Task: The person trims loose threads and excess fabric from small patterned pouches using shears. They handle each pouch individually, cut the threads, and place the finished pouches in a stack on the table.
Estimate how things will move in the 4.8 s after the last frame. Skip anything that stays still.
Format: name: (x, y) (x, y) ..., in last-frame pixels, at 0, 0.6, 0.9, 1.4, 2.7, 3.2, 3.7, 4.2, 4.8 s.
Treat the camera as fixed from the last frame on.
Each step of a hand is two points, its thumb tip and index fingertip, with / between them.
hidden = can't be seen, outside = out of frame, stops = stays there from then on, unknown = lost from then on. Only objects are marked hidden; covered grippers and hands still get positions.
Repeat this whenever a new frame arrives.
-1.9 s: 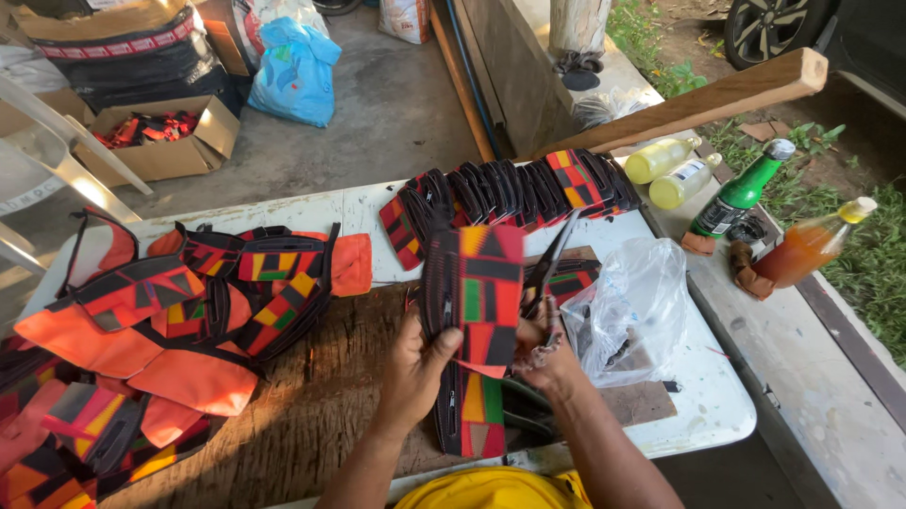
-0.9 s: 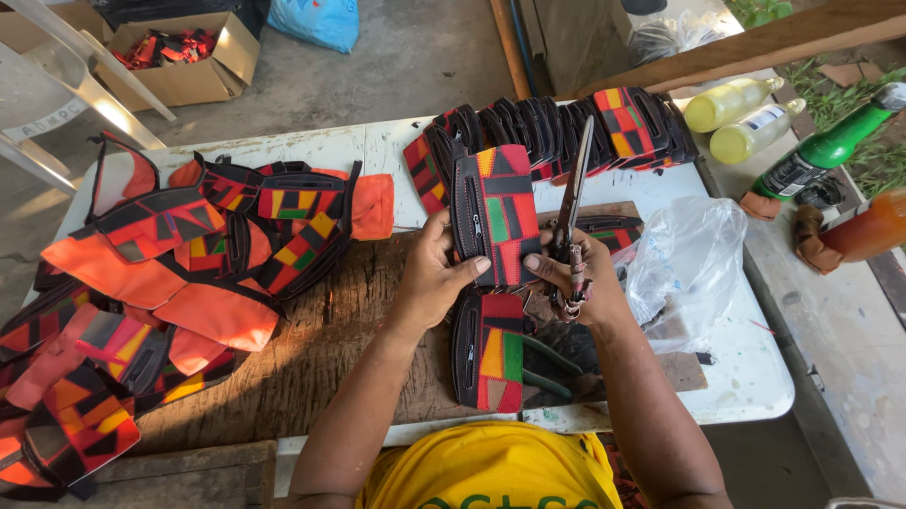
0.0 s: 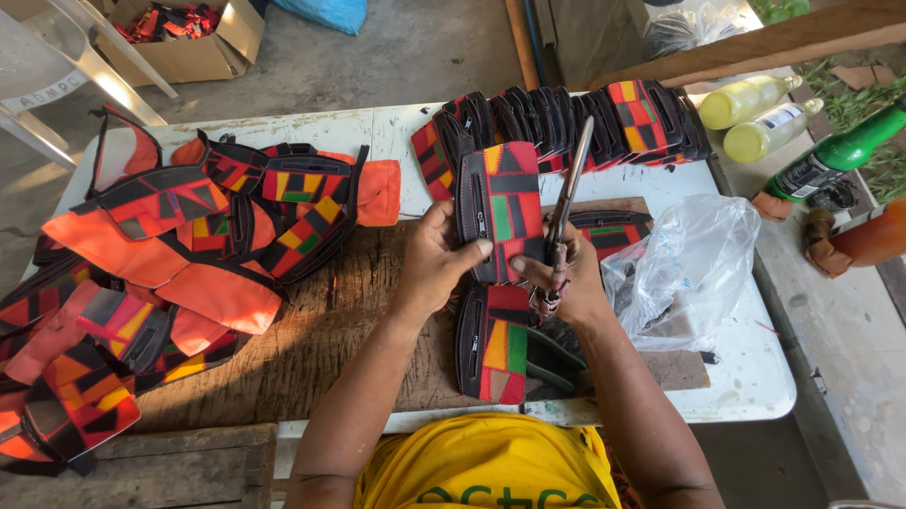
patterned zip pouch: (500, 213) (514, 242) (497, 201) (482, 193) (506, 221) (499, 225) (504, 225) (491, 256) (480, 274)
large shears with wrapped handles: (562, 226) (567, 260) (561, 216) (558, 217) (561, 227) (552, 226) (550, 226) (570, 259) (556, 276)
left hand: (486, 241)/(478, 211) (486, 240)/(476, 210) (491, 242)/(495, 219) (475, 228)/(471, 215) (486, 227)/(486, 226) (478, 203)/(482, 203) (476, 200)/(483, 197) (512, 205)/(520, 184) (519, 234)/(529, 206)
right hand: (514, 264)/(525, 235) (520, 282)/(533, 255) (527, 248)/(539, 220) (526, 244)/(531, 224) (510, 258)/(523, 220) (505, 260)/(528, 234) (506, 260)/(532, 238) (550, 272)/(551, 267) (538, 289)/(556, 285)

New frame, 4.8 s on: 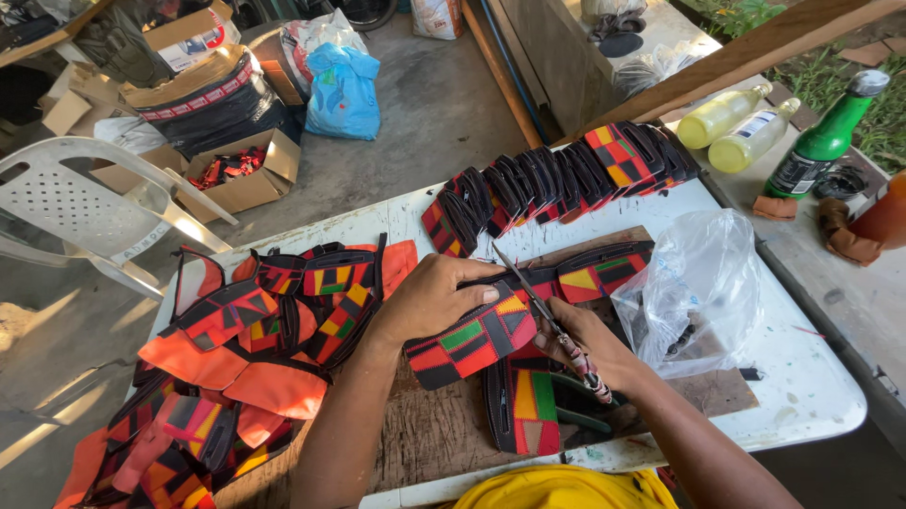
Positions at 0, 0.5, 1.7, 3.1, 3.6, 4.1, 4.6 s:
patterned zip pouch: (470, 336) (476, 339) (468, 276) (452, 295) (476, 382) (471, 380) (471, 374)
large shears with wrapped handles: (552, 325) (551, 330) (590, 295) (604, 294) (592, 299) stops
left hand: (497, 295)/(504, 268) (496, 296)/(503, 272) (472, 292)/(469, 282) (479, 316)/(478, 303) (486, 338)/(476, 289) (478, 332)/(473, 286) (480, 336)/(472, 295)
right hand: (537, 340)/(555, 334) (536, 351)/(522, 315) (557, 310)/(581, 312) (622, 309)/(622, 283) (612, 303)/(624, 282) (620, 301)/(628, 281) (619, 319)/(628, 306)

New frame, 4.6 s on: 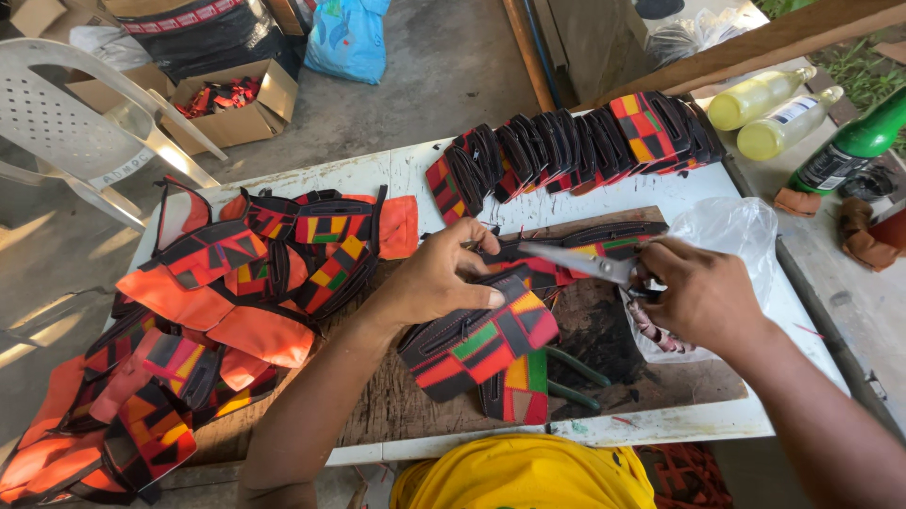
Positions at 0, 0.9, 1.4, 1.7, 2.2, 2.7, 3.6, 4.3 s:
patterned zip pouch: (478, 336) (465, 370) (462, 385) (466, 380) (474, 378) (484, 378) stops
large shears with wrapped handles: (616, 271) (571, 302) stops
small black zipper slider: hidden hidden hidden hidden (713, 248) (517, 306) (510, 313) (507, 316)
left hand: (493, 299)/(488, 254) (477, 345)/(469, 312) (484, 354)/(474, 339) (489, 354)/(482, 350) (487, 348)/(489, 342) (503, 326)/(502, 320) stops
right hand: (636, 295)/(649, 284) (697, 297)/(692, 286) (682, 292)/(683, 285) (647, 279)/(642, 281) (721, 250)/(720, 236) (538, 310)/(528, 297) (518, 323)/(514, 310) (516, 329)/(510, 321)

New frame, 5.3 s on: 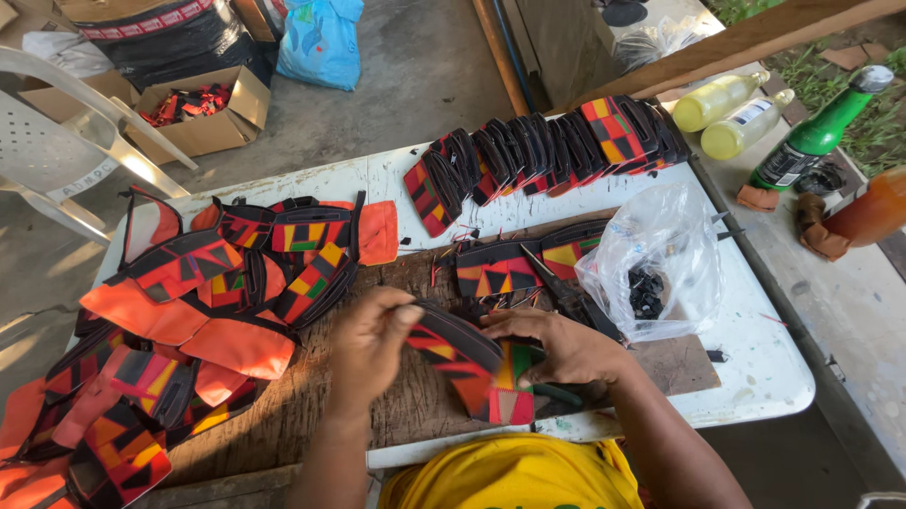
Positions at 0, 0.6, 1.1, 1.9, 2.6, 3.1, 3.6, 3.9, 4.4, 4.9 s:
patterned zip pouch: (453, 353) (395, 342) (484, 373) (491, 387) (489, 386) (489, 387) (495, 383) (500, 384) (500, 389) (504, 394)
small black zipper slider: (418, 301) (323, 301) (452, 310) (487, 331) (491, 335) (496, 331) (502, 326) (503, 327) (505, 337) (506, 337)
left hand: (417, 311)/(419, 307) (315, 313)/(316, 299) (442, 314)/(446, 311) (478, 339)/(481, 343) (484, 343)/(487, 343) (486, 349)/(490, 346) (490, 336)/(492, 328) (492, 339)/(494, 330) (494, 347)/(497, 336) (492, 348)/(497, 337)
right hand: (521, 384)/(489, 337) (486, 339)/(481, 330) (519, 318)/(511, 312) (496, 351)/(484, 315) (507, 350)/(507, 336) (503, 359)/(485, 350) (517, 336)/(509, 310) (517, 338)/(508, 313) stops

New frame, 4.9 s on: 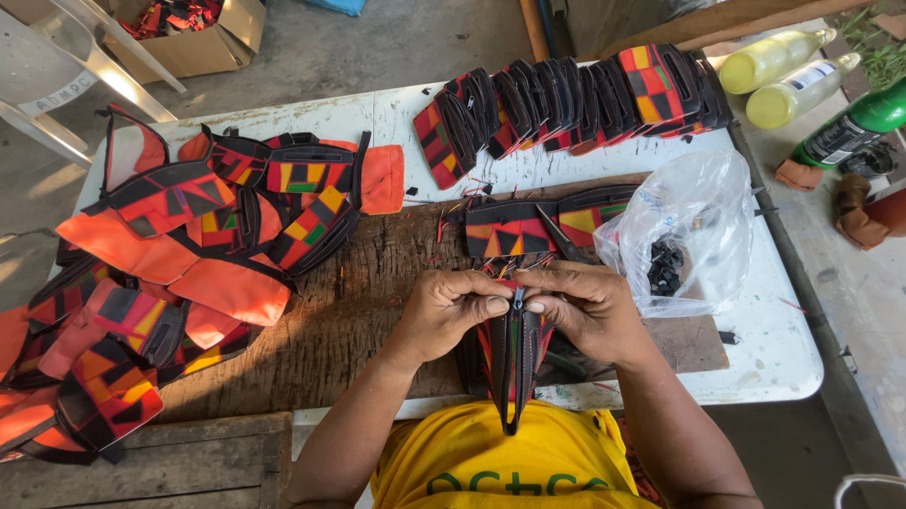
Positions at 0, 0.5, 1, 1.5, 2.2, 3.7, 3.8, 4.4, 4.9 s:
patterned zip pouch: (511, 356) (510, 362) (524, 341) (456, 241) (467, 227) (531, 286) (532, 286) (531, 270) (535, 272)
left hand: (502, 308)/(508, 296) (507, 307)/(509, 300) (507, 286)/(509, 283) (428, 176)/(433, 178) (454, 161)/(458, 161) (537, 298)/(525, 269) (530, 294)/(525, 272) (516, 292)/(512, 285) (517, 270)/(512, 268)
right hand: (531, 307)/(523, 276) (528, 308)/(519, 286) (538, 312)/(544, 308) (498, 301)/(518, 284) (505, 290)/(522, 276) (540, 279)/(544, 274) (538, 280)/(541, 276) (518, 300)/(519, 307) (513, 282)/(516, 294)

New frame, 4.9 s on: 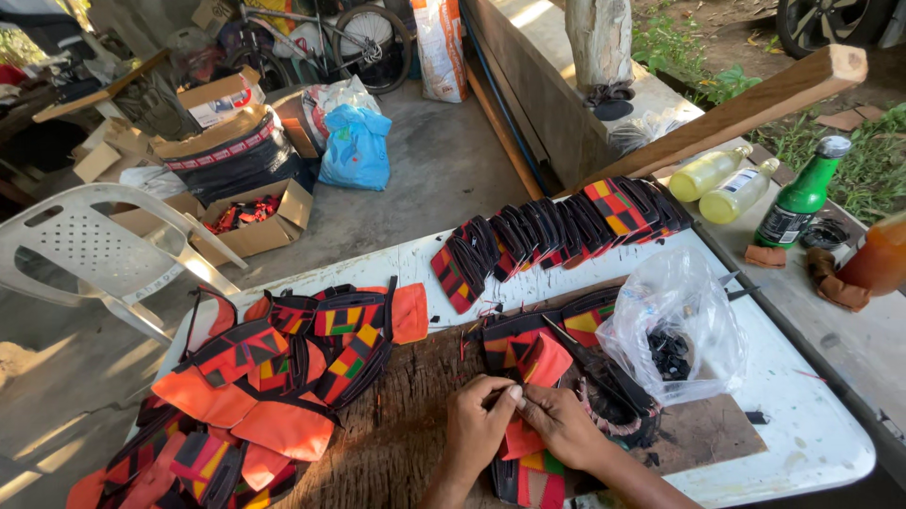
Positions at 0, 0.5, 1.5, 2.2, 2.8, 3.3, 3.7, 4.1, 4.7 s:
patterned zip pouch: (535, 389) (542, 385) (535, 384) (541, 373) (493, 315) (446, 316) (481, 317) (491, 330) (527, 342)
left hand: (516, 389)/(513, 387) (514, 391)/(513, 391) (513, 376)/(509, 364) (517, 362)/(511, 349) (458, 342)/(451, 332) (405, 335)/(400, 319) (440, 311)/(433, 306) (454, 315)/(445, 307) (488, 339)/(488, 326)
right hand: (519, 401)/(525, 414) (526, 400)/(532, 409) (526, 367)/(533, 345) (526, 379)/(522, 354) (526, 375)/(526, 351) (572, 474)/(557, 424) (553, 350)/(522, 374) (521, 393)/(510, 400) (514, 383)/(507, 389)

